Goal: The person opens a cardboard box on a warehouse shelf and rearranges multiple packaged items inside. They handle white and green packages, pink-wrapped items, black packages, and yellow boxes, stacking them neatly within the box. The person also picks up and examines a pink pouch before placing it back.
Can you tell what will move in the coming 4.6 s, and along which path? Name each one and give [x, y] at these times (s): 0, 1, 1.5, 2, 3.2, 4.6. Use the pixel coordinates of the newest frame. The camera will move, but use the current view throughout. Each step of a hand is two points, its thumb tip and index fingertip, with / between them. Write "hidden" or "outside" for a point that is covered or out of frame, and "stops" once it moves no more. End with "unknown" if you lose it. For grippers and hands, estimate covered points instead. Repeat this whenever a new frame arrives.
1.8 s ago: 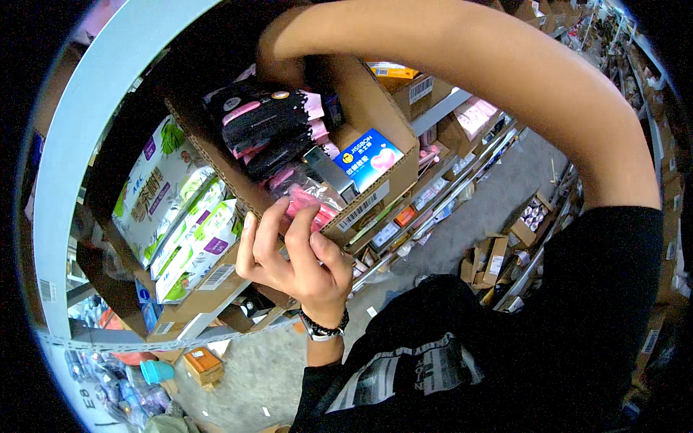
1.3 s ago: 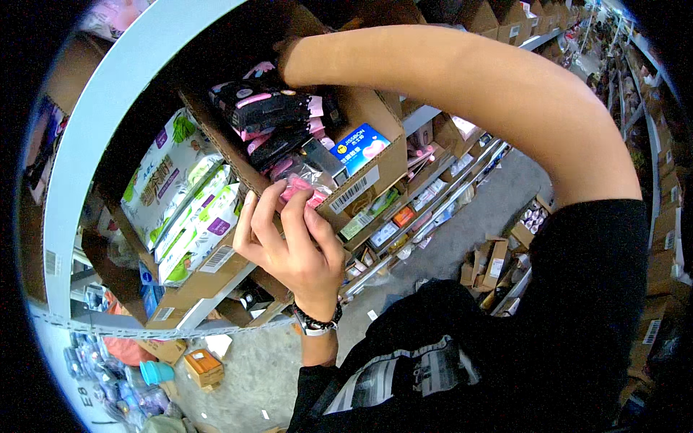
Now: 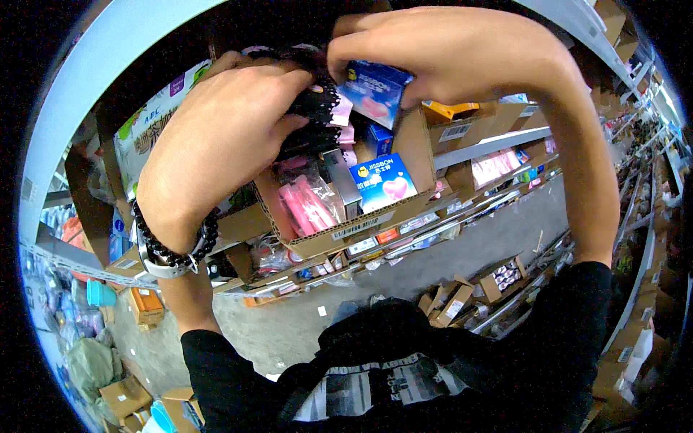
cardboard box of black packs and blue cartons: [341, 157] [341, 157] [341, 157] [341, 157] [318, 134] [326, 149]
blue Jissbon carton: [375, 92] [363, 196] [380, 182] stops
silver 001 carton: hidden hidden hidden hidden [369, 136] [342, 190]
left hand: [291, 119]/[300, 81] [284, 119]/[302, 79] [283, 116]/[302, 86] [282, 115]/[296, 86] [301, 226]/[342, 195] [290, 253]/[323, 212]
right hand: [410, 89]/[370, 76] [396, 168]/[363, 151] [360, 103]/[360, 98] [366, 105]/[347, 91] [405, 175]/[346, 82] [384, 206]/[355, 170]

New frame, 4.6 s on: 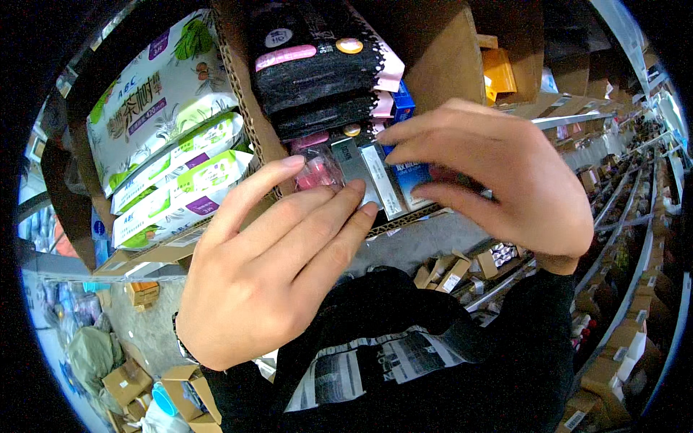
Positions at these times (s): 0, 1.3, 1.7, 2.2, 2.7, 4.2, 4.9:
cardboard box of black packs and blue cartons: [363, 124] [364, 116] [371, 122] [363, 96] [368, 97] [363, 111] [363, 70]
blue Jissbon carton: [402, 102] [402, 102] [421, 90] [455, 72] [416, 145] [424, 92] [424, 92]
silver 001 carton: [381, 179] [370, 105] stops
left hand: [318, 261]/[362, 209] [336, 253]/[365, 202] [349, 247]/[378, 194] [351, 247]/[383, 194] [354, 242]/[376, 197] [350, 248]/[297, 238] [316, 217]/[320, 205]
right hand: [432, 201]/[404, 157] [449, 140]/[439, 111] [427, 116]/[401, 92] [495, 102]/[457, 12] [440, 156]/[422, 88] [451, 208]/[482, 144] [435, 167]/[456, 133]

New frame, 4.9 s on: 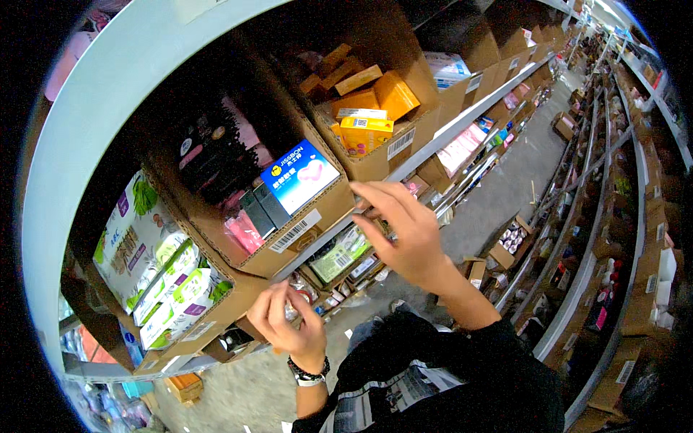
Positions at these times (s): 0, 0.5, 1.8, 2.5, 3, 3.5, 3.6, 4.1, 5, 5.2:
cardboard box of yellow cartons: [363, 97] [365, 91] [413, 133] [415, 143] [410, 143] [410, 146] [410, 145] [410, 136] [410, 132] [417, 130]
yellow Jissbon carton: [366, 134] [366, 134] [422, 185] [438, 192] [432, 201] [438, 195] stops
yellow Jissbon carton: hidden [376, 198] [376, 198] [376, 198] [376, 198] [376, 198] [376, 198] [376, 198] [399, 148] [426, 178]
left hand: [289, 291]/[282, 284] [373, 285]/[384, 269] [426, 258]/[445, 237] [417, 264]/[436, 238] [418, 264]/[435, 242] [427, 257]/[443, 243] [429, 257]/[443, 245] [427, 254]/[444, 242] stops
right hand: [360, 218]/[361, 184] [406, 152]/[409, 123] [452, 185]/[438, 162] [431, 173]/[401, 151] [448, 169]/[408, 169] [428, 159]/[398, 163] [424, 157]/[400, 161] [405, 150]/[400, 149] [446, 141]/[386, 122] [466, 150]/[405, 143]

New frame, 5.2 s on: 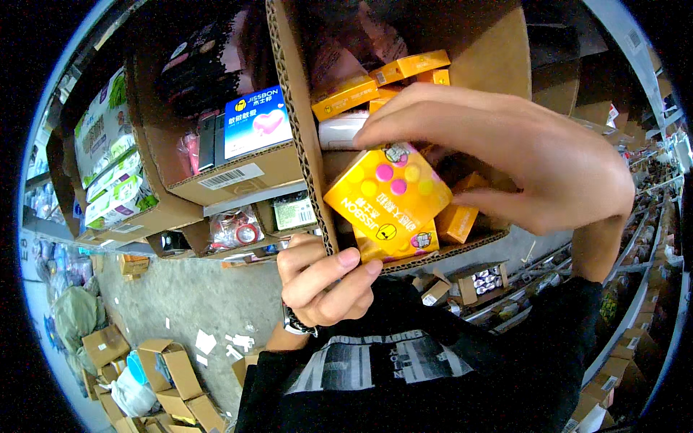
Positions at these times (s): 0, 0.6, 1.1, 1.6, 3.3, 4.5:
cardboard box of yellow cartons: [406, 130] [400, 132] [410, 138] [398, 144] [392, 135] [388, 147]
yellow Jissbon carton: [388, 194] [374, 207] [385, 189] [375, 221] hidden hidden
yellow Jissbon carton: hidden hidden hidden hidden [378, 209] [381, 228]
right hand: [464, 187]/[381, 139] [419, 215]/[366, 158] [417, 172]/[397, 137] [445, 189]/[399, 168] [380, 169]/[400, 143] [408, 210]/[372, 165]

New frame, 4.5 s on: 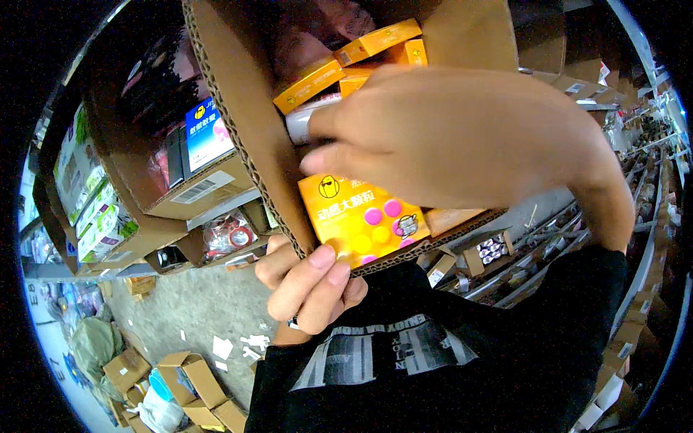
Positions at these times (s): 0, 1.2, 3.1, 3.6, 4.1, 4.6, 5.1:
cardboard box of yellow cartons: [357, 130] [345, 109] [351, 111] [357, 110] [350, 108] [357, 94] [363, 92]
yellow Jissbon carton: [363, 219] [353, 209] [355, 203] [365, 201] [357, 203] [355, 205] [365, 204]
yellow Jissbon carton: [449, 220] [428, 190] [340, 145] stops
yellow Jissbon carton: [377, 42] [377, 42] hidden [373, 15] [372, 32] [371, 53] [371, 53]
white bottle with clear cap: [309, 122] [309, 122] [309, 122] [331, 112] [453, 3] [498, 114] [476, 188]
left hand: [356, 262]/[352, 263] [354, 253]/[357, 262] [353, 251]/[365, 259] [361, 267]/[365, 255] [355, 251]/[364, 255] [354, 249]/[365, 255] [361, 249]/[371, 249]
right hand: [390, 194]/[345, 151] [471, 183]/[468, 163] [365, 95]/[352, 87] [389, 122]/[385, 102] [502, 67]/outside [528, 168]/[476, 63] [487, 191]/[440, 122]

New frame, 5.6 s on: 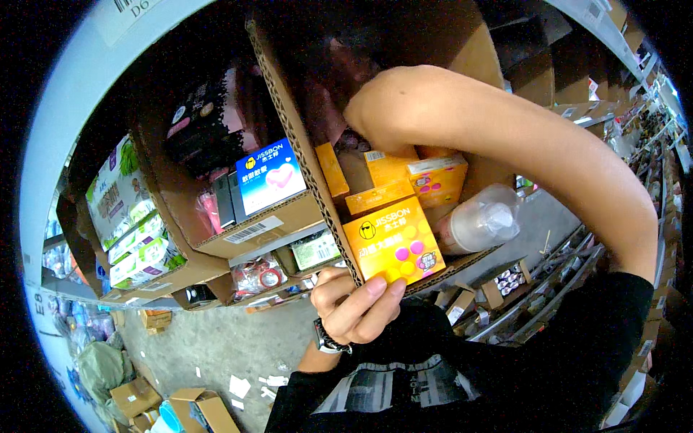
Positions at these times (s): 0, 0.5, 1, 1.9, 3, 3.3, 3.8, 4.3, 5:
cardboard box of yellow cartons: [384, 152] [382, 153] [406, 148] [391, 150] [434, 141] [434, 141] [434, 141] [369, 149] [377, 142]
yellow Jissbon carton: [394, 244] [394, 236] [411, 233] [390, 230] [423, 230] [423, 230] [401, 215] [382, 189] [380, 185]
clear-wrapped red tubes: hidden hidden hidden [403, 68] [429, 94] [449, 121] [472, 126] [433, 140] [416, 170]
left hand: [390, 282]/[404, 285] [393, 277]/[403, 280] [400, 277]/[411, 275] [384, 268]/[396, 268] [438, 187]/[355, 85] [429, 172]/[392, 127] [357, 147]/[359, 106] [371, 218]/[368, 187] [370, 217]/[372, 196]
right hand: [381, 138]/[373, 133] [382, 138]/[374, 129] [377, 138]/[368, 124] [422, 74]/[407, 54] [482, 116]/[440, 46] [484, 127]/[444, 43] [463, 107]/[465, 50] [416, 132]/[432, 92] [456, 211]/[424, 171]

